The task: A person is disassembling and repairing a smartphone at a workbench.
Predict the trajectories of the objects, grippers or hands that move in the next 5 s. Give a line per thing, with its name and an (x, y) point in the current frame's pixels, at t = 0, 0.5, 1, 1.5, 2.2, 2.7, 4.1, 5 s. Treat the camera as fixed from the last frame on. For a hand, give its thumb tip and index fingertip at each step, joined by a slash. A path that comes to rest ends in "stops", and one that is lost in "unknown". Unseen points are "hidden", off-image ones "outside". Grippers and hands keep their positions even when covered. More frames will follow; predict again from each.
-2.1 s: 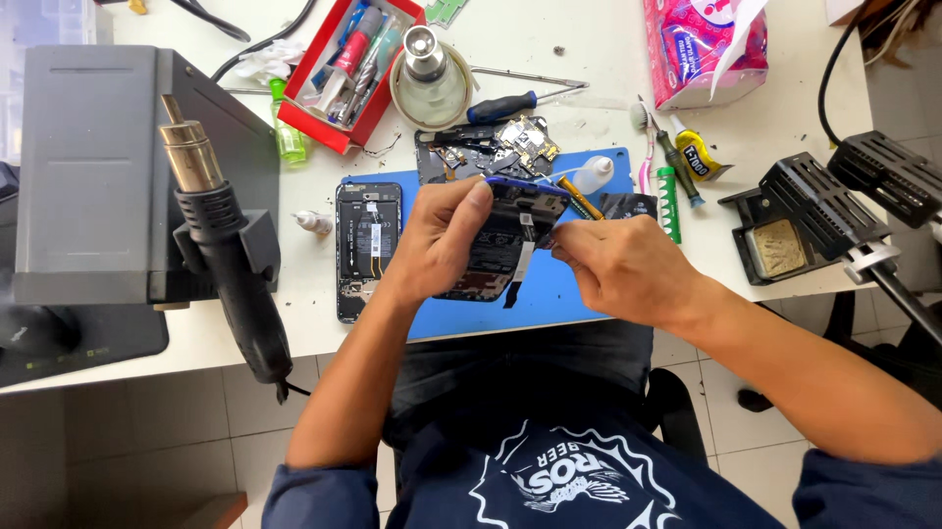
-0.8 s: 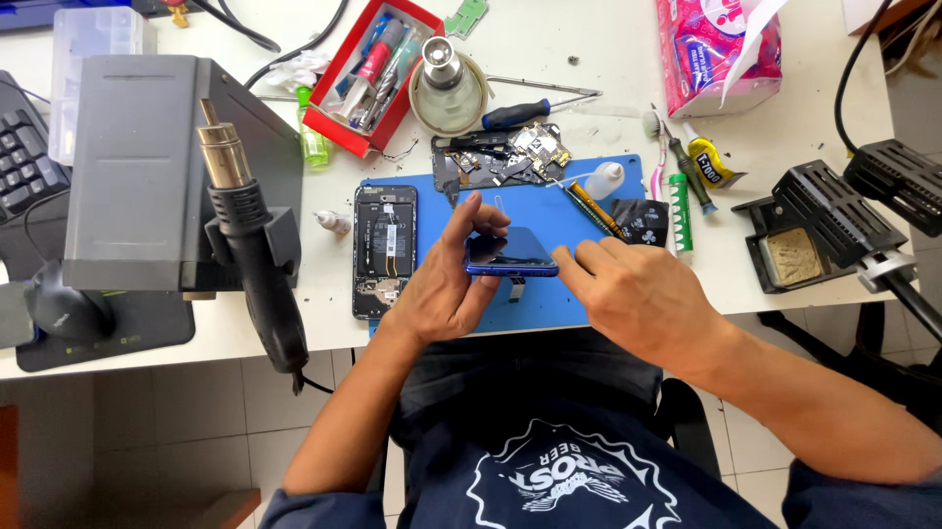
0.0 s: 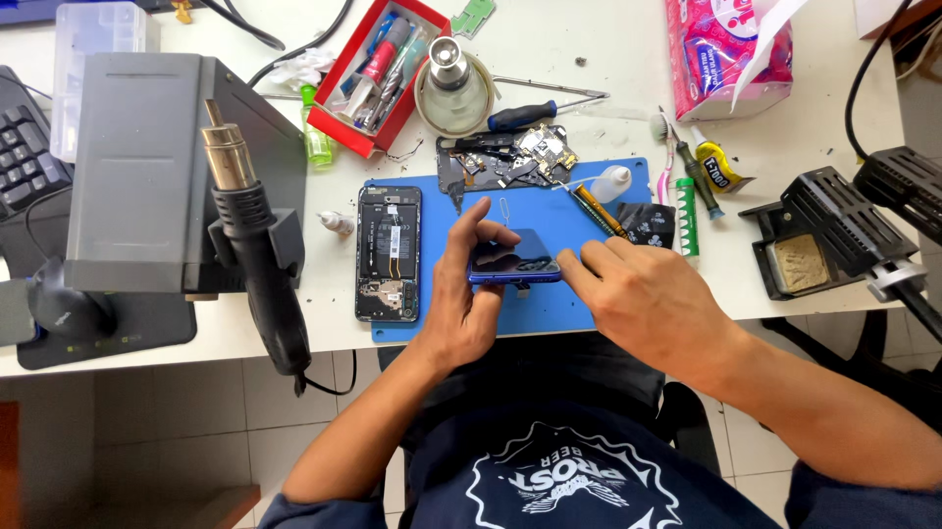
blue-framed smartphone screen assembly: (512, 260) (513, 255) (514, 257) (523, 252) (529, 206) stops
thin metal pry blade: hidden (585, 277) (585, 283) (589, 282) (611, 185) (576, 160) (569, 162) (566, 159)
left hand: (489, 284)/(488, 200) (488, 275)/(479, 186) (490, 278)/(476, 180) (497, 271)/(473, 171) (497, 185)/(495, 113) (503, 180)/(504, 110) (499, 179)/(511, 117) (508, 179)/(500, 103)
right hand: (611, 269)/(566, 253) (589, 280)/(579, 268) (598, 273)/(586, 269) (616, 282)/(607, 280) (619, 188)/(610, 177) (559, 185)/(568, 169) (553, 166)/(547, 167) (542, 164)/(542, 165)

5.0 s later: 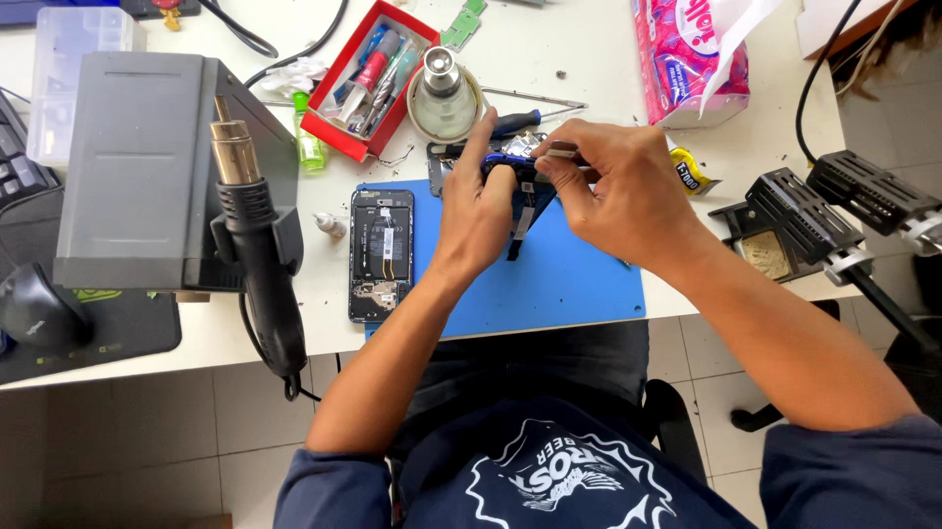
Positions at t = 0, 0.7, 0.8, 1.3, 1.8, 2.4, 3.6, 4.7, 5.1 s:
blue-framed smartphone screen assembly: (524, 200) (524, 195) (524, 195) (504, 182) (485, 184) (488, 219) (501, 227) (485, 225) (476, 231)
thin metal pry blade: (561, 153) (560, 150) (563, 151) (583, 119) (601, 103) (524, 201) (539, 191) (507, 232) (495, 236)
left hand: (503, 175)/(493, 107) (504, 181)/(497, 111) (506, 174)/(503, 106) (487, 153)/(511, 135) (455, 132)/(486, 124) (441, 134)/(443, 104) (504, 150)/(493, 126) (465, 198)/(458, 169) (453, 209)/(445, 179)
right hand: (539, 158)/(539, 159) (540, 155)/(541, 159) (547, 145)/(543, 151) (572, 121)/(571, 119) (626, 93)/(621, 87) (554, 203)/(531, 205) (510, 219)/(531, 179) (513, 242)/(507, 224) (502, 251)/(498, 230)

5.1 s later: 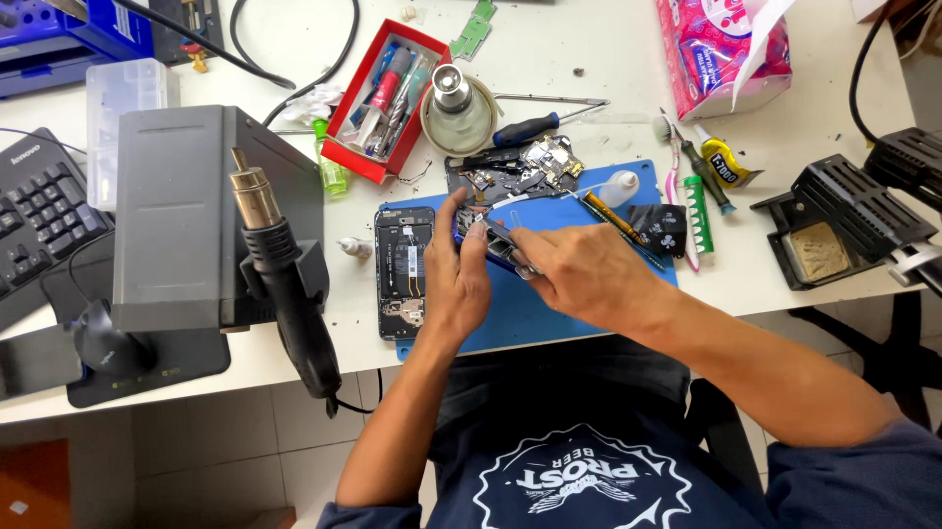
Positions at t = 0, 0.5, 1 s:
right hand: (522, 266)/(517, 244) (521, 262)/(536, 257) (521, 255)/(541, 258)

